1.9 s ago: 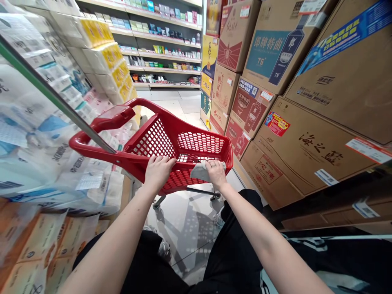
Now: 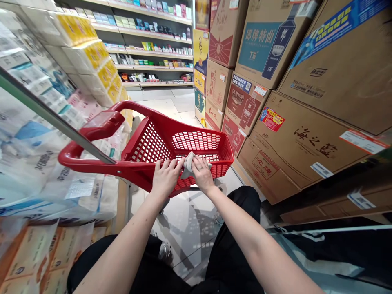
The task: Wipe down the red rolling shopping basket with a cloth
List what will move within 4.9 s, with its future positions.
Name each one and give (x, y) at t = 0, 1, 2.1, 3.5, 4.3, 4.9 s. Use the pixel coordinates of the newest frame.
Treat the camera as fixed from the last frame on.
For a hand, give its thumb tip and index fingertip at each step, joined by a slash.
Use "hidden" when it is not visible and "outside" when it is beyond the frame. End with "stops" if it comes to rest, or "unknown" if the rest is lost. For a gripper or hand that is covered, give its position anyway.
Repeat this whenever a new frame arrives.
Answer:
grey cleaning cloth: (190, 164) (215, 188) (219, 178) (214, 179) (211, 177) (210, 179)
left hand: (180, 170)/(186, 158) (192, 173)/(200, 159) (192, 174)/(200, 159) (183, 177)/(193, 162) (180, 178)/(190, 163) (178, 180)/(186, 168)
right hand: (195, 170)/(191, 162) (223, 178)/(219, 176) (221, 174)/(218, 169) (216, 177)/(215, 171) (213, 178)/(211, 170) (211, 177)/(209, 175)

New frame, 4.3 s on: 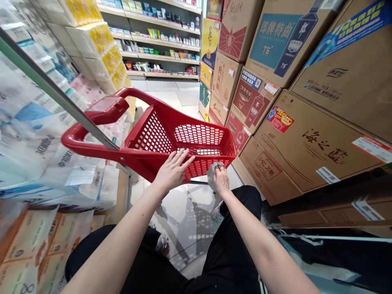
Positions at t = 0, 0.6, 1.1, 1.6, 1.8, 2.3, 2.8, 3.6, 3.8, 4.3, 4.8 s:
grey cleaning cloth: (214, 174) (213, 175) (208, 176) (204, 178) (205, 181) (199, 179) (199, 177) (194, 174) (190, 177) (199, 181) (195, 175)
left hand: (184, 173)/(195, 157) (181, 174)/(190, 162) (181, 176)/(189, 163) (182, 176)/(186, 168) (178, 175)/(183, 168) (173, 174)/(179, 167) (175, 176)/(182, 168) (175, 176)/(181, 170) stops
right hand: (216, 174)/(214, 166) (213, 174)/(211, 171) (208, 174)/(207, 170) (204, 177)/(201, 173) (206, 179)/(203, 172) (200, 176)/(198, 171) (201, 174)/(198, 167) (194, 174)/(190, 169) (190, 175)/(186, 167) (199, 182)/(197, 175) (195, 177)/(193, 170)

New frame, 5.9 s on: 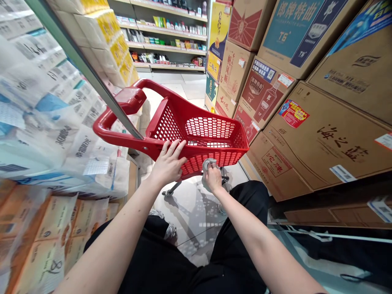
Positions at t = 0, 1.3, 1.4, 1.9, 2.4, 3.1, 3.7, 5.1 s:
grey cleaning cloth: (208, 171) (216, 172) (215, 170) (223, 156) (190, 152) (195, 153) (155, 153) (152, 163)
left hand: (181, 167)/(186, 163) (186, 167)/(191, 163) (186, 167)/(191, 163) (185, 168)/(188, 164) (185, 163)/(187, 147) (193, 152)/(196, 145) (181, 152)/(183, 144) (150, 167)/(153, 163)
right hand: (207, 171)/(208, 164) (218, 170)/(217, 164) (218, 170)/(216, 163) (228, 156)/(227, 145) (193, 155)/(189, 144) (208, 147)/(206, 153) (207, 149)/(207, 156) (213, 154)/(213, 160)

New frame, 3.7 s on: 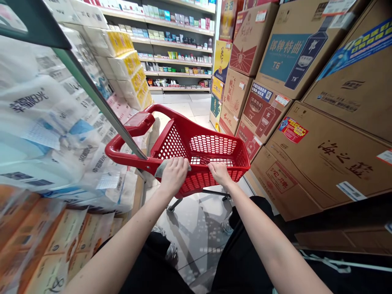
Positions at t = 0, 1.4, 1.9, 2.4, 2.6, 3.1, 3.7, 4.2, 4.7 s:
grey cleaning cloth: (163, 169) (159, 178) (157, 172) (142, 169) (146, 169) (143, 168) (168, 183) (162, 183) (157, 180)
left hand: (186, 168)/(188, 161) (158, 182)/(160, 179) (154, 174)/(153, 170) (145, 175)/(140, 167) (155, 171)/(142, 162) (149, 171)/(143, 167) (165, 182)/(161, 177) (159, 180)/(155, 174) (149, 174)/(152, 168)
right hand: (210, 164)/(210, 171) (216, 169)/(216, 175) (213, 170)/(212, 174) (215, 168)/(215, 173) (214, 168)/(215, 172) (189, 169)/(190, 172) (191, 168)/(194, 170) (191, 170)/(194, 171) (188, 161)/(192, 168)

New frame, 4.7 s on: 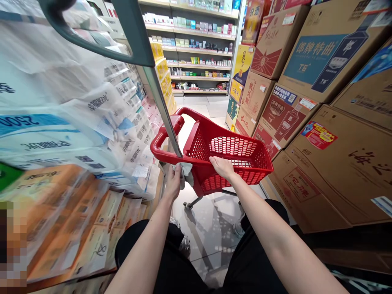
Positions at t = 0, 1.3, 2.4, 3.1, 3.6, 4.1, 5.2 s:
grey cleaning cloth: (184, 171) (177, 154) (177, 159) (184, 175) (172, 162) (188, 170) (200, 172)
left hand: (179, 166)/(180, 161) (184, 154)/(175, 145) (183, 157)/(175, 153) (193, 168)/(185, 165) (172, 163)/(171, 156) (196, 161)/(189, 169) (199, 181)/(200, 168)
right hand: (211, 158)/(213, 164) (212, 160)/(214, 167) (211, 160)/(213, 165) (212, 156)/(213, 165) (223, 154)/(224, 164) (224, 154)/(225, 163) (213, 159)/(217, 166)

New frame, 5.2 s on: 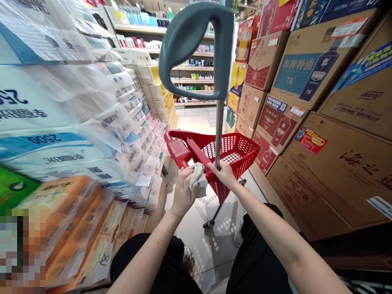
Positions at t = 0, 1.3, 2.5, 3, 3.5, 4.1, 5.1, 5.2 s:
red rolling shopping basket: (211, 157) (211, 156) (208, 157) (209, 155) (208, 154) (204, 155) (201, 154) (201, 153)
grey cleaning cloth: (198, 177) (204, 181) (182, 158) (190, 153) (191, 156) (186, 159) (198, 166) (197, 165)
left hand: (197, 186)/(198, 174) (212, 167)/(207, 174) (183, 163)/(182, 152) (191, 153)/(193, 148) (200, 151)/(194, 157) (200, 154)/(196, 159) (211, 167)/(213, 159) (208, 168)/(211, 159)
right hand: (210, 165)/(214, 172) (219, 163)/(224, 169) (225, 161)/(230, 170) (226, 161)/(230, 169) (232, 160)/(235, 168) (234, 157)/(234, 160) (233, 157)/(234, 151) (232, 157)/(233, 151)

